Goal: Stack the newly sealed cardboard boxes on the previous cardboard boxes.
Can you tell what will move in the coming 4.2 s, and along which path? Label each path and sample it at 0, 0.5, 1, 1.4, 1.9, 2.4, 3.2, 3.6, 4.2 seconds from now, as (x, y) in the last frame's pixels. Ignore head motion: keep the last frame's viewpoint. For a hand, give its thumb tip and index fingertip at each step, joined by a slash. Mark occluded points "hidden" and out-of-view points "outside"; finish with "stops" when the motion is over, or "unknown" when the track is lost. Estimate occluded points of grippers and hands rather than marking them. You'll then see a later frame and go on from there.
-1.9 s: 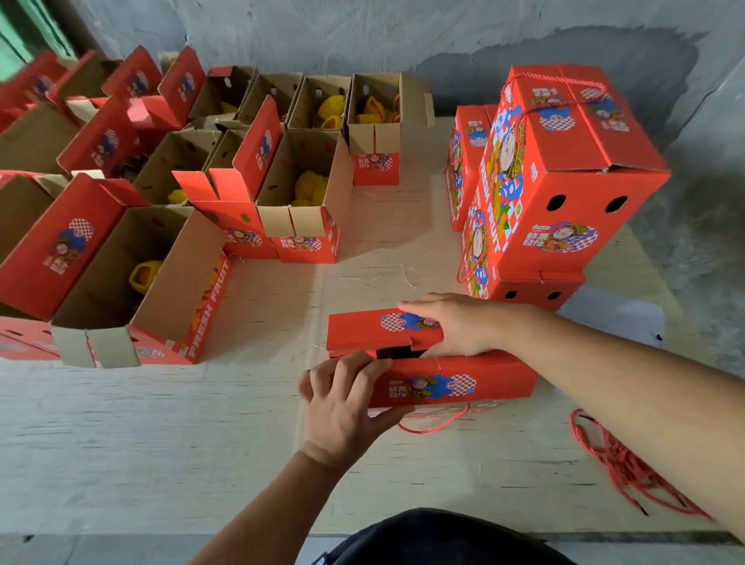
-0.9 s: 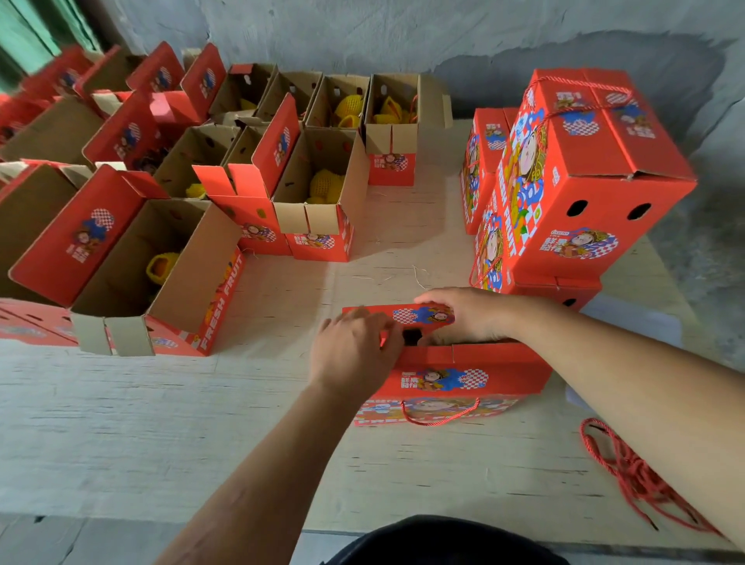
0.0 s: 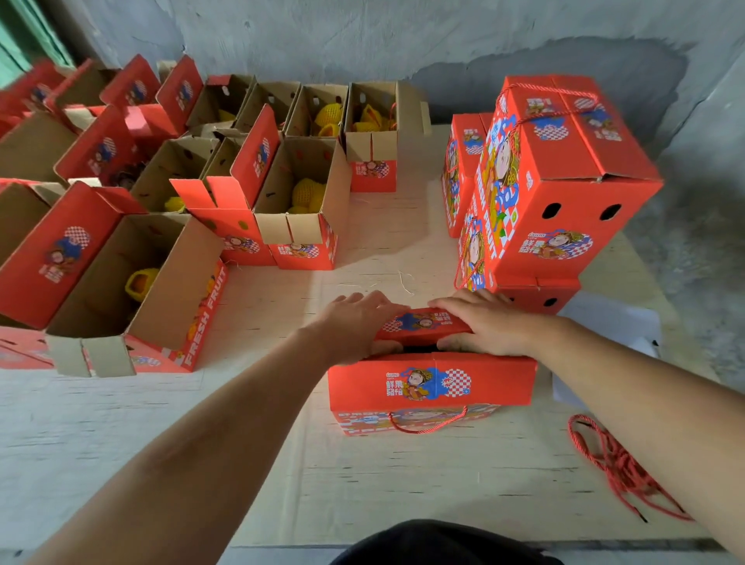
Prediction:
red cardboard fruit box with rope handles: (428, 370) (421, 367) (422, 367) (418, 368) (406, 387) (435, 386) (459, 378) stops
left hand: (403, 343)/(408, 303) (407, 337)/(415, 306) (420, 340)/(415, 301) (405, 327)/(398, 310) (371, 361)/(346, 349) (414, 401)/(373, 359) (413, 411)/(404, 341) (428, 384)/(404, 326) (423, 342)/(418, 306)
right hand: (437, 344)/(430, 303) (430, 416)/(435, 353) (433, 408)/(434, 350) (432, 403)/(433, 340) (410, 347)/(436, 313) (420, 370)/(444, 326) (451, 352)/(444, 309) (452, 358)/(446, 320) (479, 374)/(476, 320)

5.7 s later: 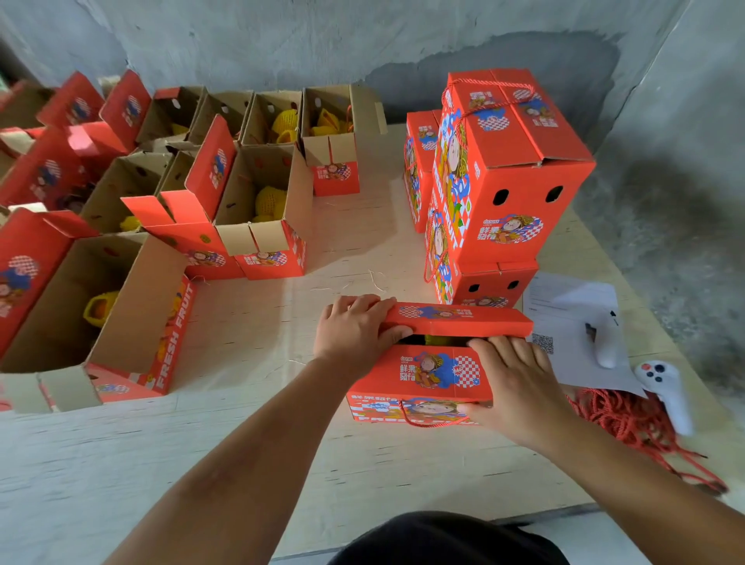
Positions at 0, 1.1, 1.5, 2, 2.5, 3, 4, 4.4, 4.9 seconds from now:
red cardboard fruit box with rope handles: (436, 365) (438, 365) (436, 365) (439, 364) (436, 364) (431, 362) (449, 362) (447, 340) (401, 333)
left hand: (407, 325)/(388, 301) (405, 329)/(407, 297) (410, 332)/(408, 295) (412, 335)/(407, 299) (402, 331)/(351, 290) (367, 367)/(360, 378) (465, 293)/(462, 323) (380, 295)/(379, 287) (399, 353)/(358, 324)
right hand: (461, 412)/(477, 348) (454, 345)/(444, 296) (453, 341)/(441, 299) (454, 347)/(444, 300) (462, 344)/(458, 306) (459, 338)/(468, 304) (409, 353)/(398, 324) (428, 231)/(418, 242) (394, 248)/(389, 239)

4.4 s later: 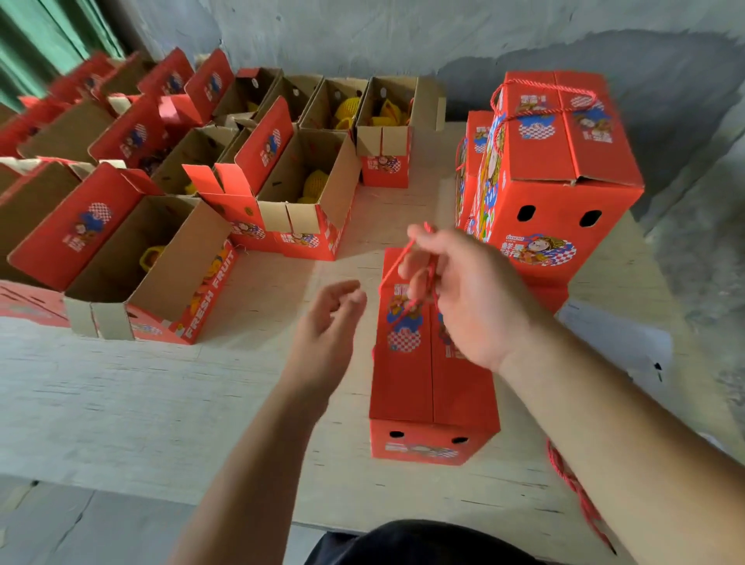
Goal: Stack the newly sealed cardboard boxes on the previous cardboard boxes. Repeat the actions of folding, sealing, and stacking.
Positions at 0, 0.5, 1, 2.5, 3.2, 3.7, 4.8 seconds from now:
red cardboard fruit box with rope handles: (432, 353) (400, 336) (400, 335) (435, 250) (440, 254) stops
red cardboard fruit box with rope handles: (309, 193) (309, 193) (309, 193) (309, 193) (309, 193) (313, 194) (333, 370)
left hand: (366, 294)/(369, 285) (389, 355)/(359, 319) (385, 335)/(354, 323) (402, 282)/(411, 260) (314, 242)/(329, 231) (247, 254)/(256, 245) (225, 317)/(236, 326)
right hand: (414, 237)/(404, 247) (391, 250)/(392, 239) (406, 343)/(430, 295) (416, 300)/(423, 271) (317, 273)/(320, 222) (293, 227)/(294, 214) (398, 378)/(387, 360)

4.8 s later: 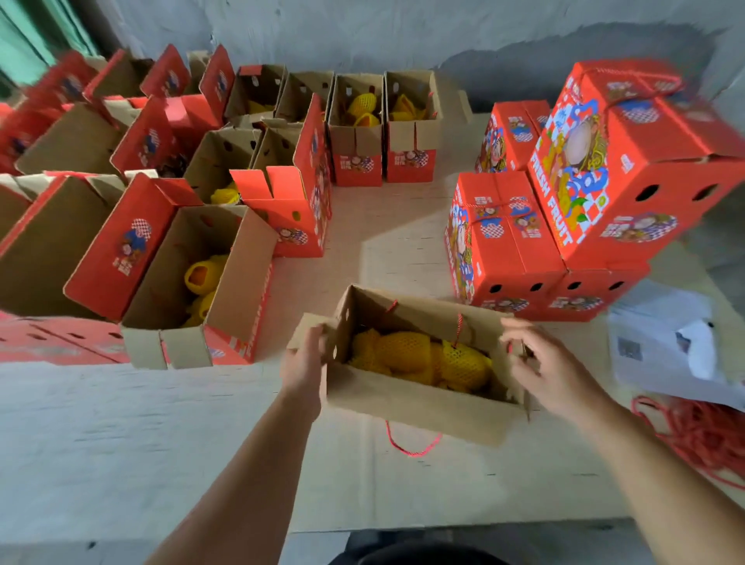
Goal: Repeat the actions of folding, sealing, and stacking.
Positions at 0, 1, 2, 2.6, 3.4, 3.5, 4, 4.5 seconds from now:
red cardboard fruit box with rope handles: (421, 367) (449, 373) (436, 376) (436, 372) (443, 376) stops
left hand: (320, 326)/(323, 335) (392, 361)/(378, 336) (367, 354)/(375, 354) (368, 313)/(362, 347) (372, 324)/(377, 336) (367, 326)/(374, 329) (351, 323)/(367, 331) (415, 360)/(402, 314)
right hand: (513, 364)/(503, 348) (606, 337)/(600, 322) (523, 377)/(516, 346) (506, 348)/(516, 317) (521, 327)/(526, 311) (528, 326)/(528, 313) (545, 311)/(510, 307) (482, 364)/(500, 311)

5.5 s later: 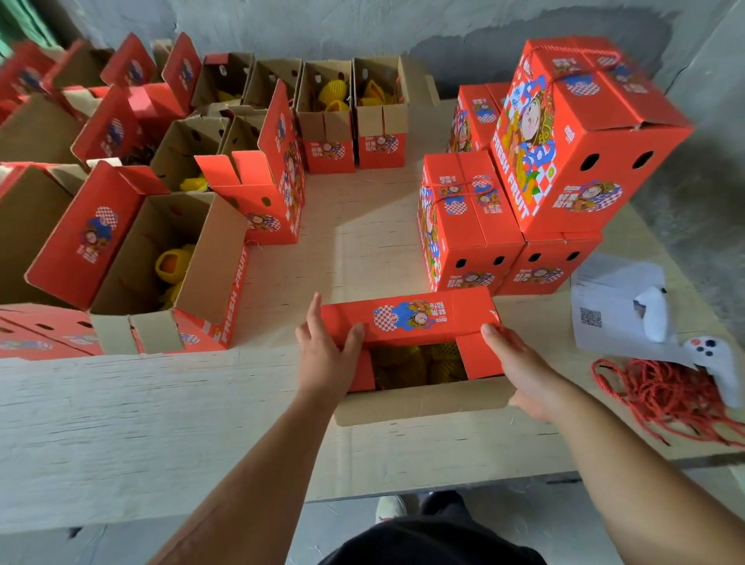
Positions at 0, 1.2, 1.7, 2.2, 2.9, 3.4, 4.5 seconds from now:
left hand: (361, 323)/(315, 295) (353, 330)/(363, 319) (328, 350)/(355, 323) (332, 380)/(347, 326) (362, 394)/(352, 326) (357, 343)/(351, 318) (363, 327)/(348, 338)
right hand: (482, 319)/(488, 318) (535, 341)/(509, 325) (533, 364)/(493, 338) (524, 395)/(491, 335) (498, 379)/(489, 340) (488, 324)/(491, 295) (467, 311)/(476, 322)

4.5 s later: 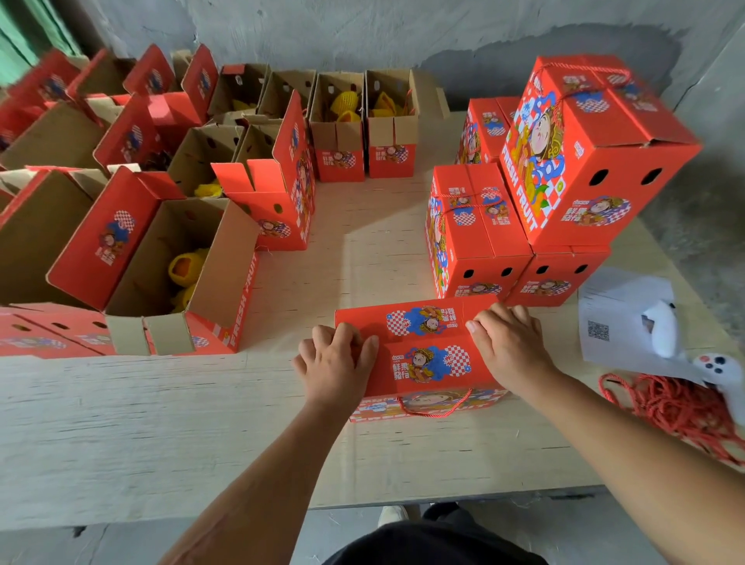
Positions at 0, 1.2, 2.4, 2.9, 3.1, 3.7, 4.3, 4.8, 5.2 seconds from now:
red cardboard fruit box with rope handles: (421, 356) (437, 378) (441, 385) (443, 385) (443, 384) (441, 386) (442, 384) (442, 379) (423, 376)
left hand: (371, 336)/(356, 346) (412, 386)/(384, 350) (393, 331)/(365, 305) (410, 384)/(409, 340) (408, 415)/(407, 339) (409, 313)/(385, 277) (395, 305)/(383, 282) (395, 298)/(377, 288) (361, 345)/(393, 378)
right hand: (475, 323)/(483, 335) (425, 324)/(464, 295) (408, 347)/(410, 303) (449, 363)/(447, 316) (447, 369)/(445, 322) (437, 377)/(443, 326) (424, 351)/(419, 313) (463, 332)/(479, 343) (439, 335)/(438, 327)

